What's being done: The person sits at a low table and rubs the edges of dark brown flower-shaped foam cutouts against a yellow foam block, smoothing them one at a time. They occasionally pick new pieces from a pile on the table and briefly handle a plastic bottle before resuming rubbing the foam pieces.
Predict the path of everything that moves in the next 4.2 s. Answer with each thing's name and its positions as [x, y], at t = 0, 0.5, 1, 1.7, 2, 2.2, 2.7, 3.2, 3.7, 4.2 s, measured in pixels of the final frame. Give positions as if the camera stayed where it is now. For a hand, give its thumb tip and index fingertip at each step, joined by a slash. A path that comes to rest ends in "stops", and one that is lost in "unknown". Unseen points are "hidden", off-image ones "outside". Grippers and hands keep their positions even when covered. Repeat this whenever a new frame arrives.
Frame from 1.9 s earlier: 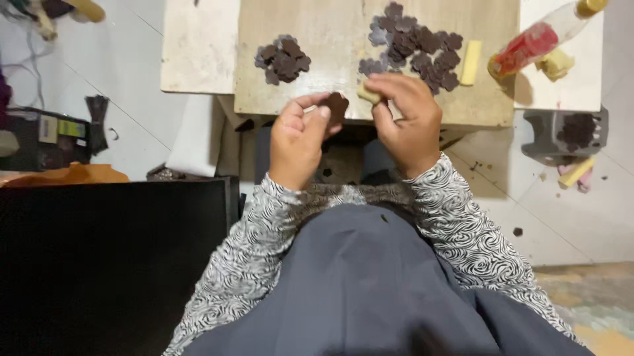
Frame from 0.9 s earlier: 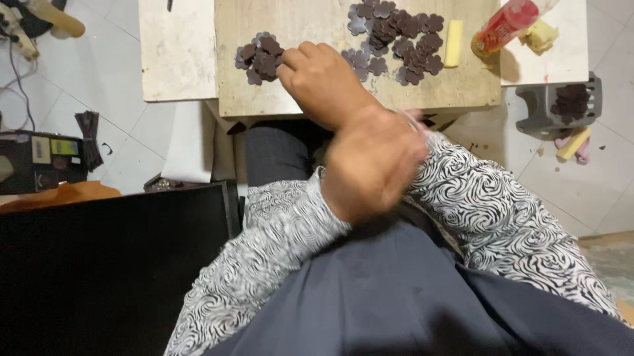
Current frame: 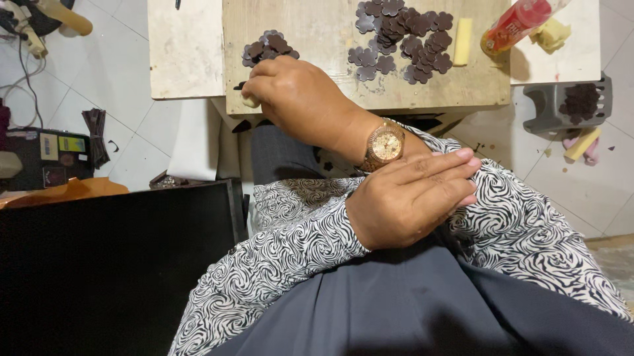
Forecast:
small yellow foam block: [250, 101] [254, 99] [240, 58] [341, 50] [346, 56] [337, 49] [321, 68] [322, 79] [353, 65] [360, 63]
dark brown flower-shaped foam cutout: [240, 86] [244, 85] [229, 37] [309, 47] [301, 52] [320, 65] [317, 71] [318, 64] [320, 73] [336, 74]
left hand: [469, 199]/[468, 181] [465, 198]/[462, 180] [500, 236]/[518, 211] [313, 67]/[324, 28] [287, 60]/[312, 37] [310, 66]/[327, 46] [320, 79]/[334, 58] [310, 70]/[333, 66] [307, 74]/[328, 62] [335, 87]/[341, 69]
right hand: [263, 101]/[249, 92] [268, 98]/[254, 93] [257, 58]/[240, 47] [345, 72]/[337, 36] [347, 69]/[341, 39] [344, 68]/[340, 41] [344, 73]/[325, 59] [333, 85]/[326, 74] [360, 69]/[350, 51] [360, 70]/[357, 52]

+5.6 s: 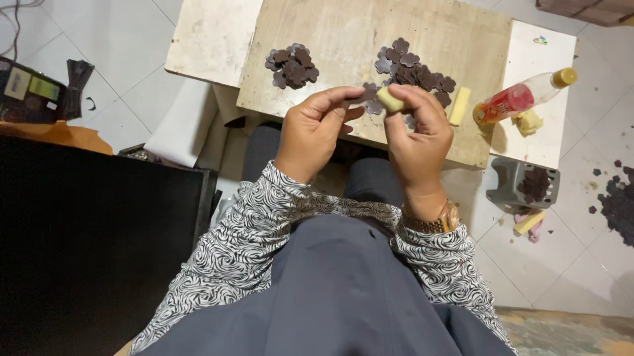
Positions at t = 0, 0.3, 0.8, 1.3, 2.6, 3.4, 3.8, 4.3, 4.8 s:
small yellow foam block: [389, 99] [379, 106] [364, 104] [374, 131] [414, 134] [353, 109] [337, 112] [334, 119] [350, 121]
dark brown flower-shaped foam cutout: [355, 100] [356, 100] [349, 104] [326, 109] [305, 58] stops
left hand: [341, 107]/[356, 92] [342, 105]/[350, 86] [341, 109]/[338, 73] [320, 111]/[319, 109] [390, 92]/[384, 86] [361, 116]/[373, 102] [345, 117]/[354, 91] [330, 114]/[340, 86] [331, 117]/[338, 91]
right hand: [393, 109]/[395, 89] [384, 114]/[383, 94] [369, 111]/[364, 90] [381, 139]/[379, 122] [411, 129]/[412, 122] [369, 120]/[367, 105] [354, 124]/[347, 113] [344, 131]/[340, 125] [357, 124]/[355, 117]

